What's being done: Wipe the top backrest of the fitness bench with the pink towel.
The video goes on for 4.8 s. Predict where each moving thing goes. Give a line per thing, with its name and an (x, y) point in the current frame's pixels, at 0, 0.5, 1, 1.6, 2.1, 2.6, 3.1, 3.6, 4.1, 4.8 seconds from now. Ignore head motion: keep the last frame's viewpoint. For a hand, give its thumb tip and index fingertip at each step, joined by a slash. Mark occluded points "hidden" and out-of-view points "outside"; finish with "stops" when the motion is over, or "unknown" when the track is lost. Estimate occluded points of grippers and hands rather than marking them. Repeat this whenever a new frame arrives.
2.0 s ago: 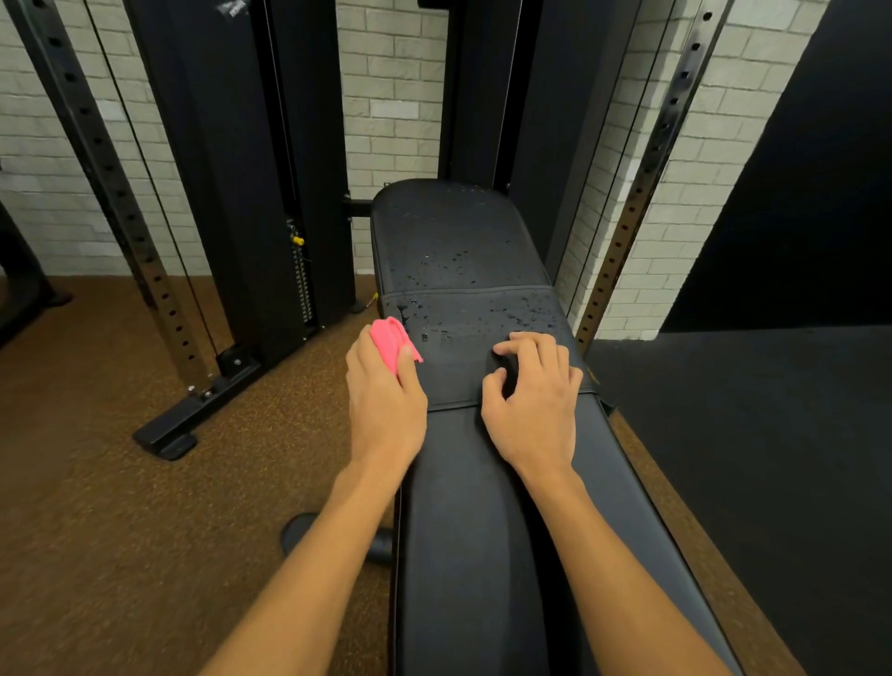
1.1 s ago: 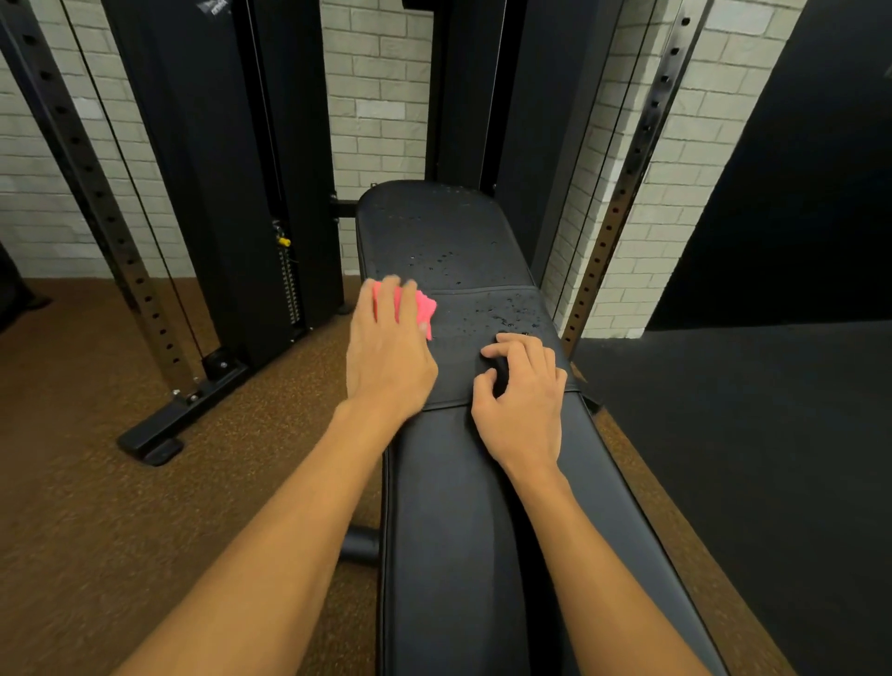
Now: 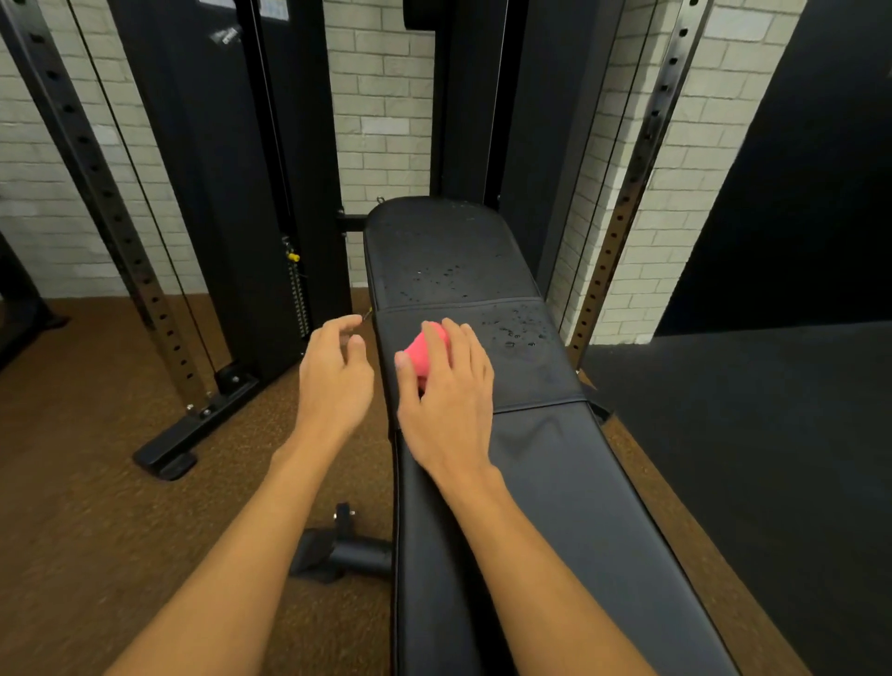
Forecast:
pink towel: (425, 354) (483, 325) (464, 321) (496, 341) (536, 321) (540, 307) (524, 347) (558, 304) (558, 312) (532, 331)
left hand: (354, 338)/(358, 314) (391, 322)/(361, 314) (391, 320)/(361, 313) (395, 320)/(364, 315) stops
right hand: (408, 357)/(428, 326) (463, 320)/(494, 294) (448, 317)/(462, 285) (486, 337)/(491, 305) (527, 317)/(538, 294) (531, 305)/(541, 285) (518, 346)/(525, 316) (546, 292)/(539, 302) (547, 299)/(542, 303) (524, 331)/(537, 302)

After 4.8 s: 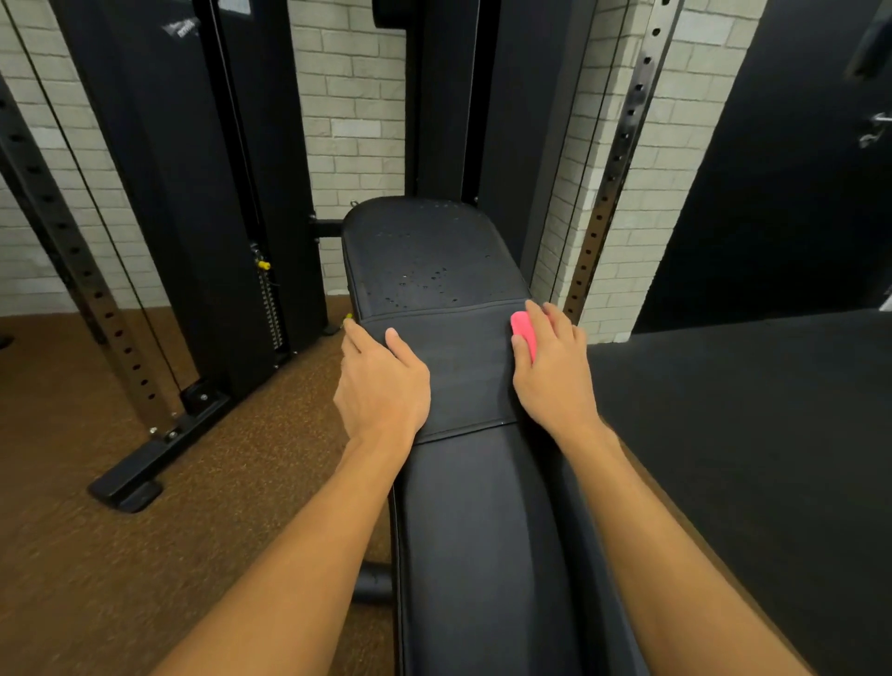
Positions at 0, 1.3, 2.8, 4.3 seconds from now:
pink towel: (528, 334) (487, 275) (494, 278) (436, 282)
left hand: (389, 328)/(344, 315) (388, 296)/(348, 298) stops
right hand: (520, 335)/(532, 304) (481, 272)/(490, 251) (490, 278)/(497, 254) (433, 282)/(431, 252)

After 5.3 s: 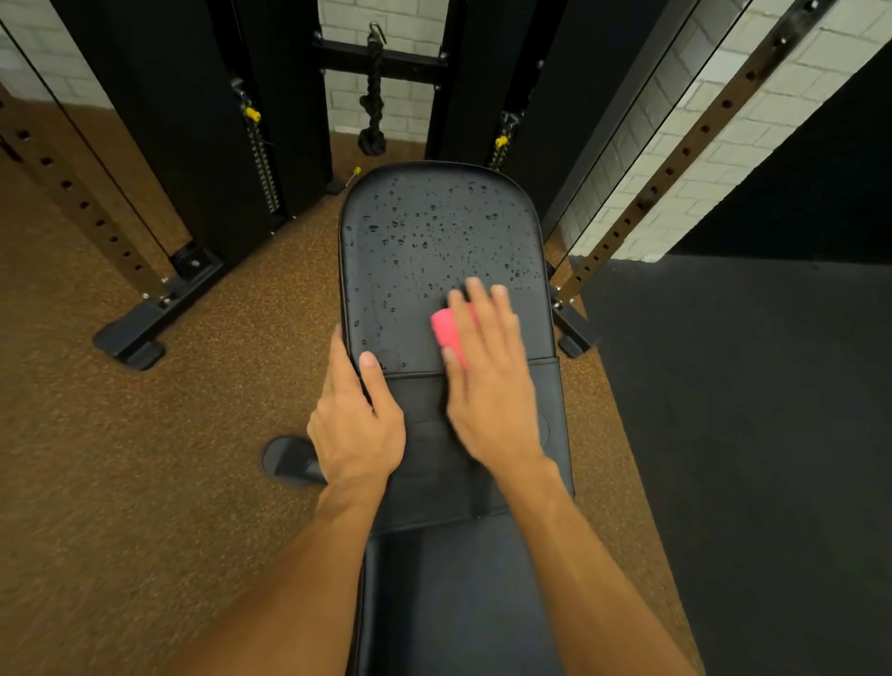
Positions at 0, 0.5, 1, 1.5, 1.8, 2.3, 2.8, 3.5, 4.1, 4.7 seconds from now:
pink towel: (454, 336) (492, 330) (516, 326) (426, 339) (419, 342) (398, 342) (356, 312) (331, 301) (333, 329) (335, 311)
left hand: (370, 354)/(343, 323) (366, 355)/(341, 320) (363, 356)/(340, 324) (342, 361)/(338, 331) (363, 351)/(356, 316) (431, 341)/(381, 289) (379, 304)/(320, 291) (331, 285)/(354, 305) (335, 312)/(355, 323) (337, 296)/(349, 303)
right hand: (458, 343)/(467, 291) (483, 335)/(507, 289) (510, 329)/(531, 288) (421, 354)/(442, 288) (448, 377)/(452, 339) (521, 319)/(540, 285) (520, 324)/(541, 288) (523, 327)/(543, 290) stops

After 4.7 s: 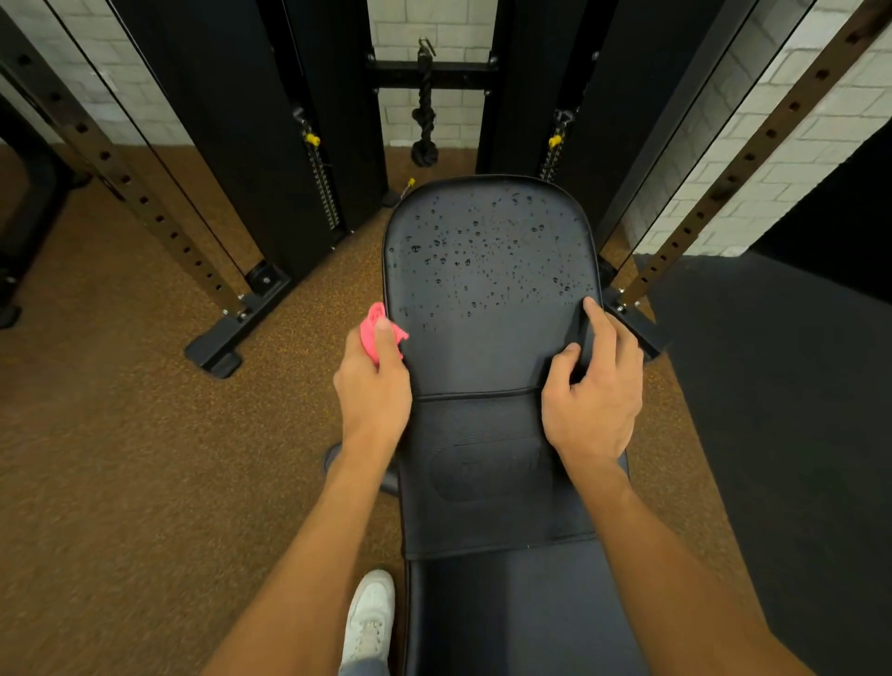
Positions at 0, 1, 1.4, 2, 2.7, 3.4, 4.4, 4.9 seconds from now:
pink towel: (379, 332) (373, 280) (383, 303) (421, 323) (458, 273) (449, 307) (557, 298) (560, 288)
left hand: (380, 318)/(393, 323) (374, 265)/(398, 276) (391, 292)/(377, 275) (435, 343)/(422, 284) (480, 288)/(469, 229) (454, 327)/(453, 266) (401, 240)/(375, 224) (393, 241)/(376, 225)
right hand: (576, 346)/(595, 305) (576, 347)/(594, 305) (577, 349)/(595, 306) (577, 348)/(594, 306) (576, 349)/(593, 307) (575, 348)/(593, 306) (555, 298)/(601, 264) (548, 283)/(578, 239)

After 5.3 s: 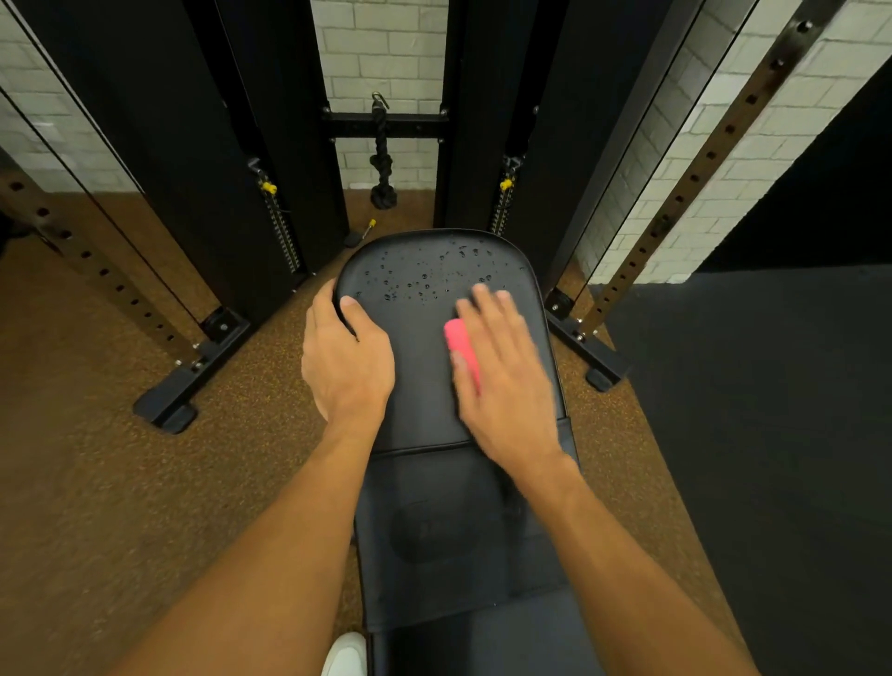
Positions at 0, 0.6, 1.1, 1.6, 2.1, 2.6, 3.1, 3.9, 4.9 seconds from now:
pink towel: (470, 351) (553, 361) (539, 271) (518, 242) (504, 288) (502, 272) (474, 241) (484, 265) (439, 243)
left hand: (341, 298)/(326, 279) (355, 290)/(332, 281) (360, 286)/(334, 284) (359, 288)/(333, 283) (358, 290)/(334, 282) (347, 295)/(330, 282) (345, 295)/(329, 280) (341, 298)/(326, 279) (330, 305)/(328, 280)
right hand: (462, 345)/(473, 298) (541, 359)/(568, 329) (537, 253)/(531, 249) (510, 222)/(497, 239) (495, 285)/(504, 247) (494, 263)/(512, 231) (465, 233)/(479, 203) (476, 258)/(483, 224) (426, 238)/(438, 204)

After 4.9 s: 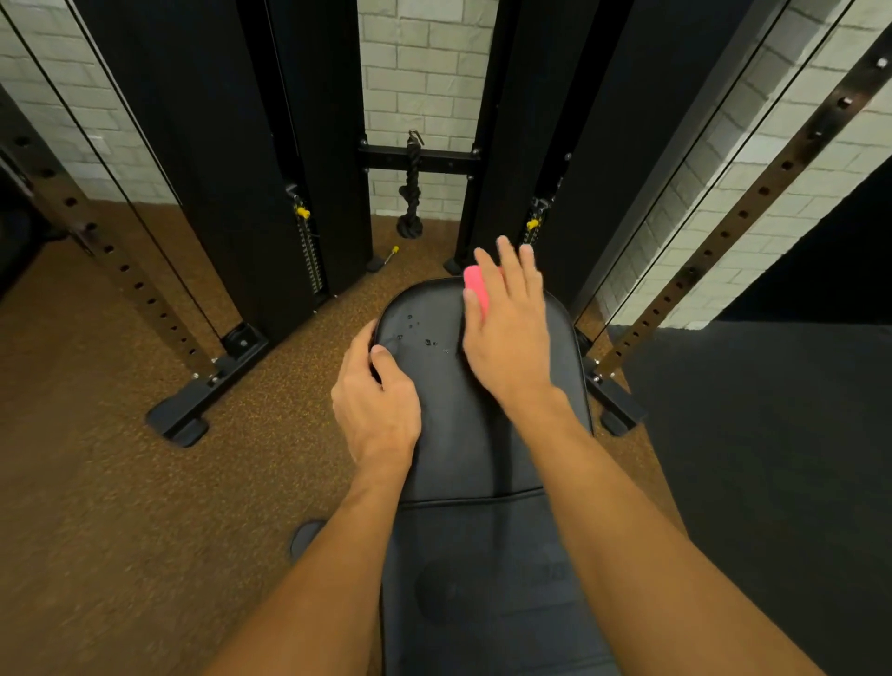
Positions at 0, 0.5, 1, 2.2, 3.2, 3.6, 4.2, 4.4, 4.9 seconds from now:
pink towel: (482, 291) (464, 338) (437, 340) (390, 311) (383, 364) (391, 357) (414, 283) (428, 277) (490, 297)
left hand: (371, 346)/(369, 319) (370, 348)/(371, 320) (413, 332)/(418, 288) (380, 305)/(374, 316) (376, 351)/(366, 330) (409, 362)/(368, 328) (413, 261)/(414, 274) (420, 258)/(427, 274) (473, 303)/(477, 243)
right hand: (471, 286)/(484, 253) (482, 369)/(479, 326) (502, 369)/(497, 328) (531, 323)/(543, 288) (534, 323)/(544, 288) (536, 324)/(546, 289) (534, 324)/(545, 287) (536, 324)/(549, 288) (545, 329)/(555, 289)

